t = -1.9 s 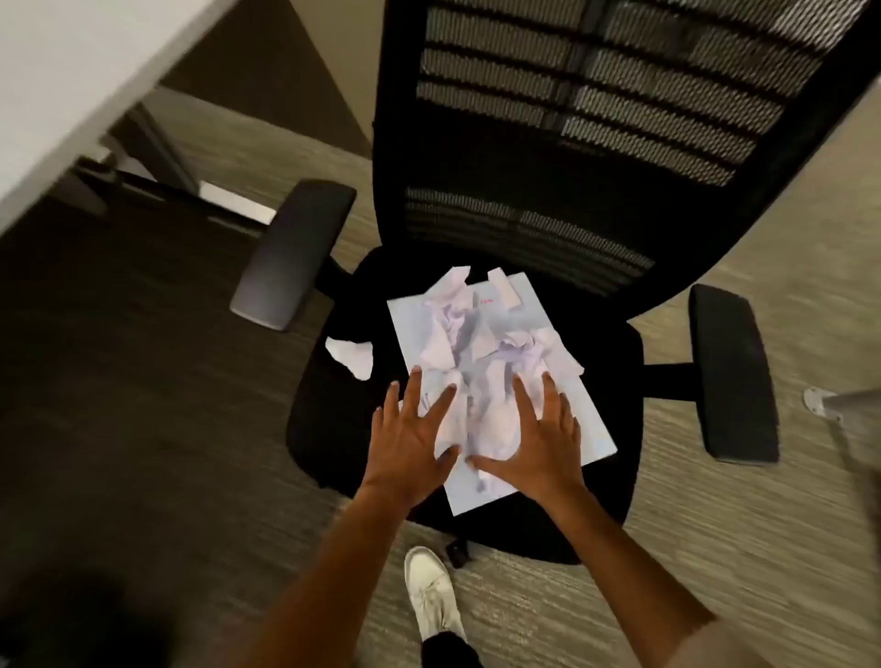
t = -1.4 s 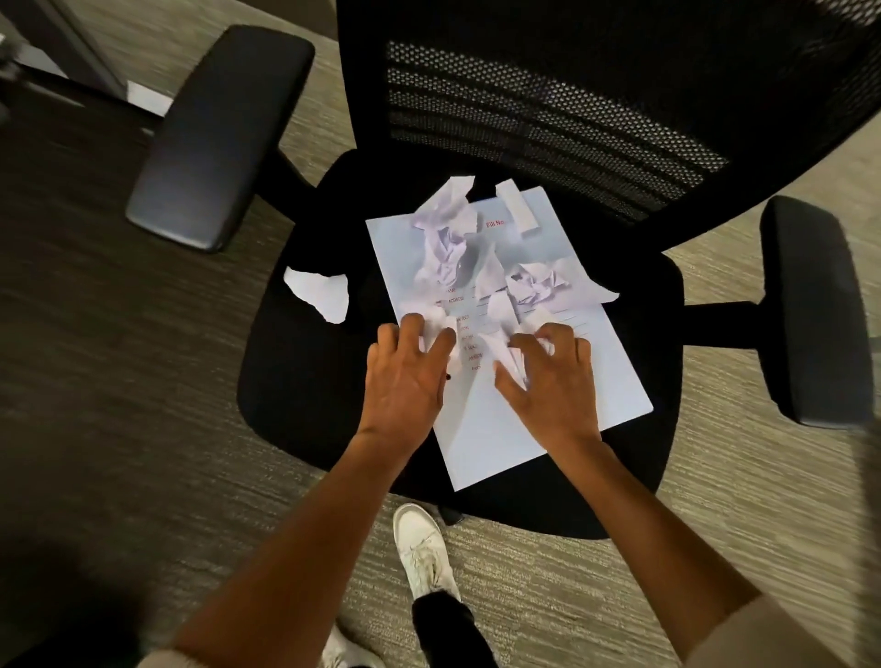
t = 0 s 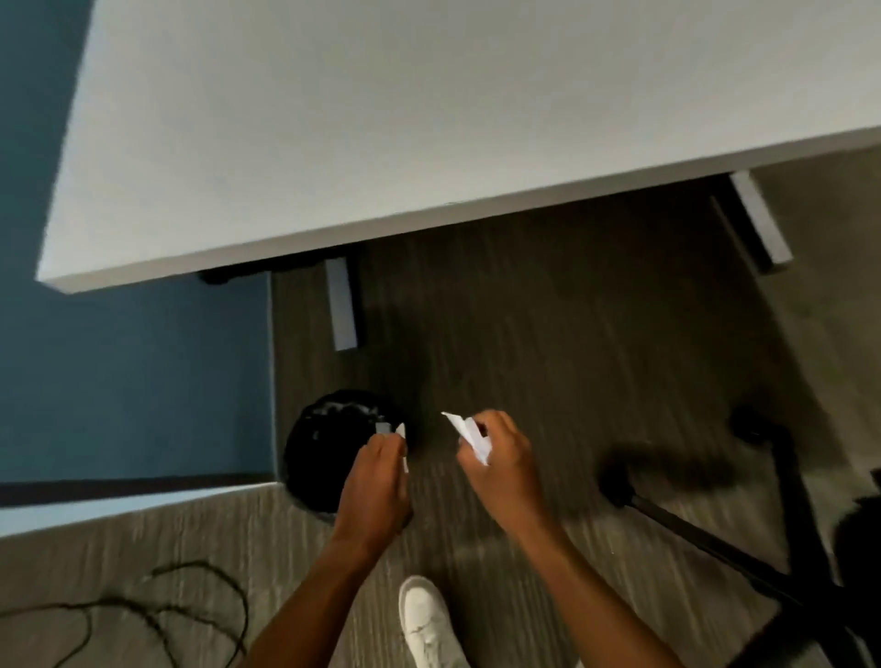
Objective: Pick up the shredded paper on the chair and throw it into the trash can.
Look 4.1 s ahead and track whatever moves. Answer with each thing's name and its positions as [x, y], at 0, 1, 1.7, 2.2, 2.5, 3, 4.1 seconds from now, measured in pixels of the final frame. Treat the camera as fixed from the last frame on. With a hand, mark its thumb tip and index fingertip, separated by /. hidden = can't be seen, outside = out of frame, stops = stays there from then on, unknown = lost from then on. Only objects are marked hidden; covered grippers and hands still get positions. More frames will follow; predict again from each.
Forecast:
small bunch of torn paper: [396, 438] [298, 448] hidden hidden hidden hidden hidden
bunch of torn paper: [469, 434] [321, 449] hidden hidden hidden hidden hidden
white torn paper scrap: outside outside outside outside outside outside [843, 483]
left hand: [401, 460]/[404, 461] [297, 463]/[299, 439] [413, 481]/[401, 451] [858, 562]/[795, 471] outside outside outside
right hand: [463, 448]/[469, 437] [308, 466]/[319, 426] [464, 460]/[470, 434] outside outside outside outside

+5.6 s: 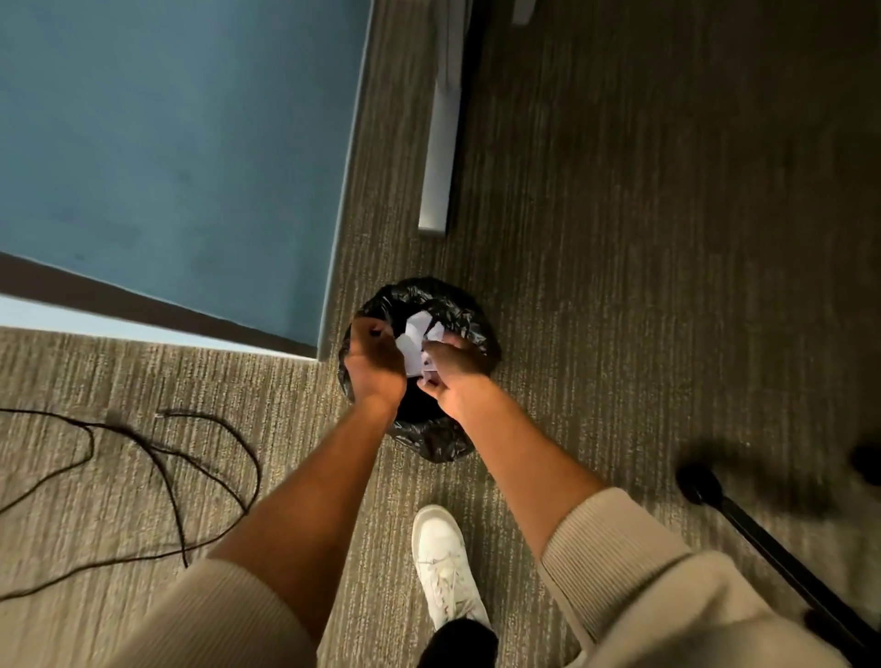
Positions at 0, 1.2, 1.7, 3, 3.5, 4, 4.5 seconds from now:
long bunch of crumpled paper: outside outside outside outside outside [445, 363] [392, 353]
pointed torn paper piece: outside outside outside outside outside [542, 375] [460, 340]
left hand: [368, 339]/[389, 334] outside outside outside outside [453, 352]/[445, 356] [416, 343]/[399, 338]
right hand: [421, 348]/[422, 339] outside outside outside outside [532, 355]/[532, 358] [430, 324]/[452, 337]

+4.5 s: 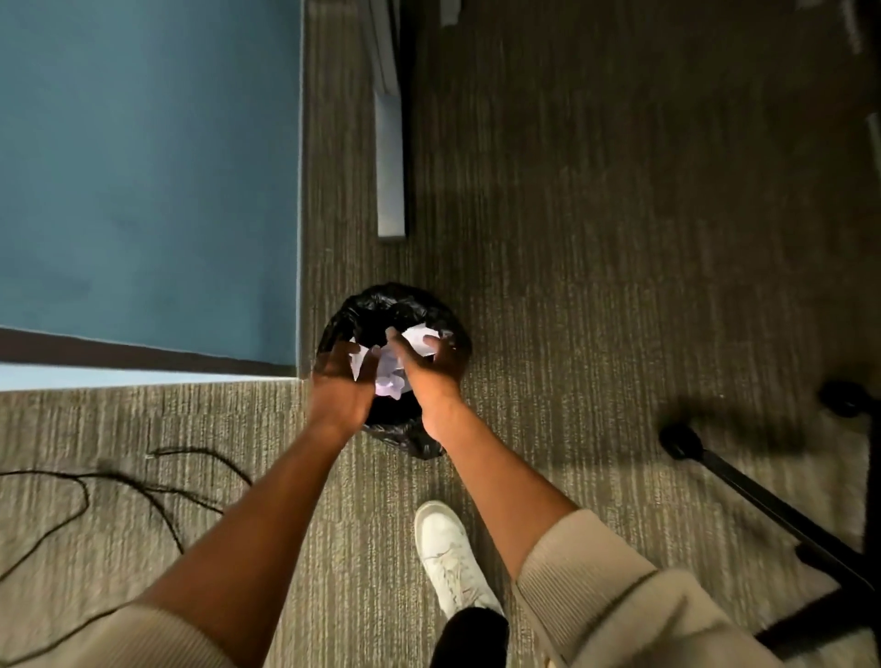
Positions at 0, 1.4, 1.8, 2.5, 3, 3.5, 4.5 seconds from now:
rectangular paper strip: outside outside outside outside outside outside [485, 334]
small thin paper scrap: outside outside outside outside outside outside [639, 337]
left hand: [378, 348]/[364, 346] outside outside outside outside outside [500, 342]/[507, 338]
right hand: [387, 328]/[415, 337] outside outside outside outside outside [639, 349]/[637, 350]

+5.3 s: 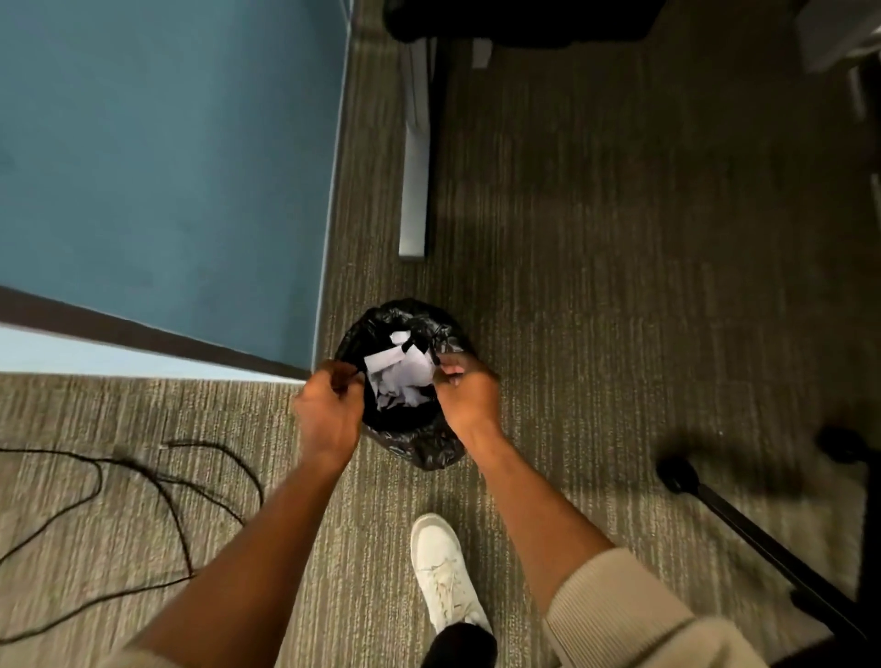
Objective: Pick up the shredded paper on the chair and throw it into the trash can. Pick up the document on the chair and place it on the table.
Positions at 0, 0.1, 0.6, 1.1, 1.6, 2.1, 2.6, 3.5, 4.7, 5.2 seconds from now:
left hand: [357, 379]/[354, 368] [375, 380]/[374, 370] [691, 424]/[698, 427] outside outside outside unknown
right hand: [435, 377]/[438, 364] [456, 370]/[455, 361] [801, 453]/[810, 454] outside outside outside unknown

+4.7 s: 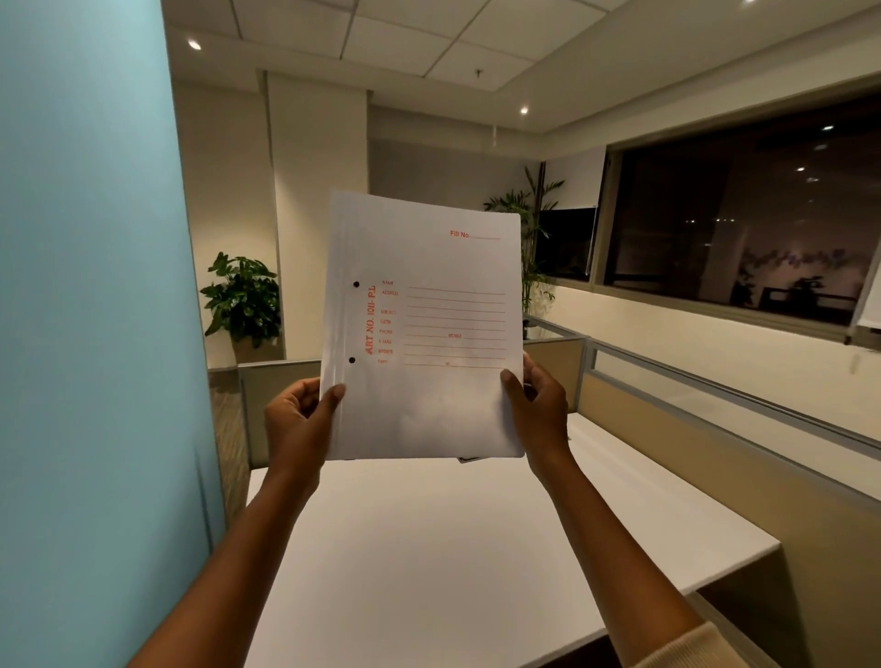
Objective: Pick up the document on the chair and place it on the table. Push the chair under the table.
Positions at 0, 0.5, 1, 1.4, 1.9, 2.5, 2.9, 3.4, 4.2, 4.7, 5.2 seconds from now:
white document with red print: [424, 328] [488, 347] [553, 362] [570, 379] [605, 409] [650, 458] [663, 480] [657, 488] [665, 490] stops
left hand: [340, 386]/[334, 380] [425, 393]/[422, 390] [511, 396]/[508, 398] [528, 403]/[528, 404] [570, 430]/[574, 432] [644, 473]/[644, 479] [663, 492]/[656, 501] [660, 505]/[658, 507] [605, 452]/[608, 455] [515, 441]/[518, 442] [494, 457]/[496, 459]
right hand: [506, 368]/[506, 353] [558, 400]/[557, 397] [617, 397]/[615, 397] [627, 408]/[627, 407] [661, 423]/[662, 422] [700, 457]/[703, 453] [709, 476]/[710, 471] [705, 496]/[707, 486] [665, 442]/[664, 440] [592, 416]/[592, 414] [568, 424]/[566, 424]

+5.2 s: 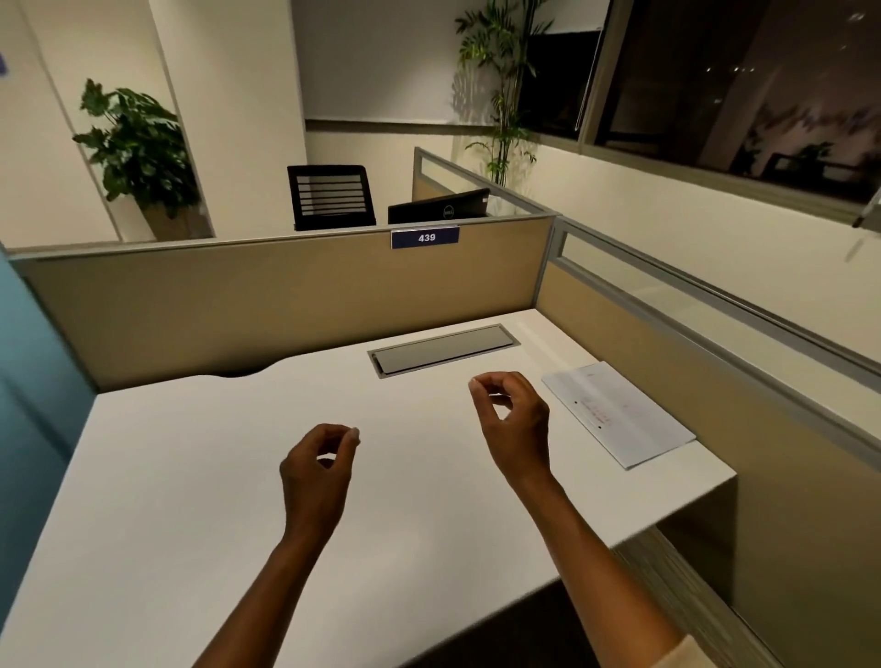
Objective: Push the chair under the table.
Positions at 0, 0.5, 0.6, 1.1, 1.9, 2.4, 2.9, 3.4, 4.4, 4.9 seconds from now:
left hand: [353, 434]/[356, 438] outside outside unknown
right hand: [477, 384]/[475, 384] outside outside unknown

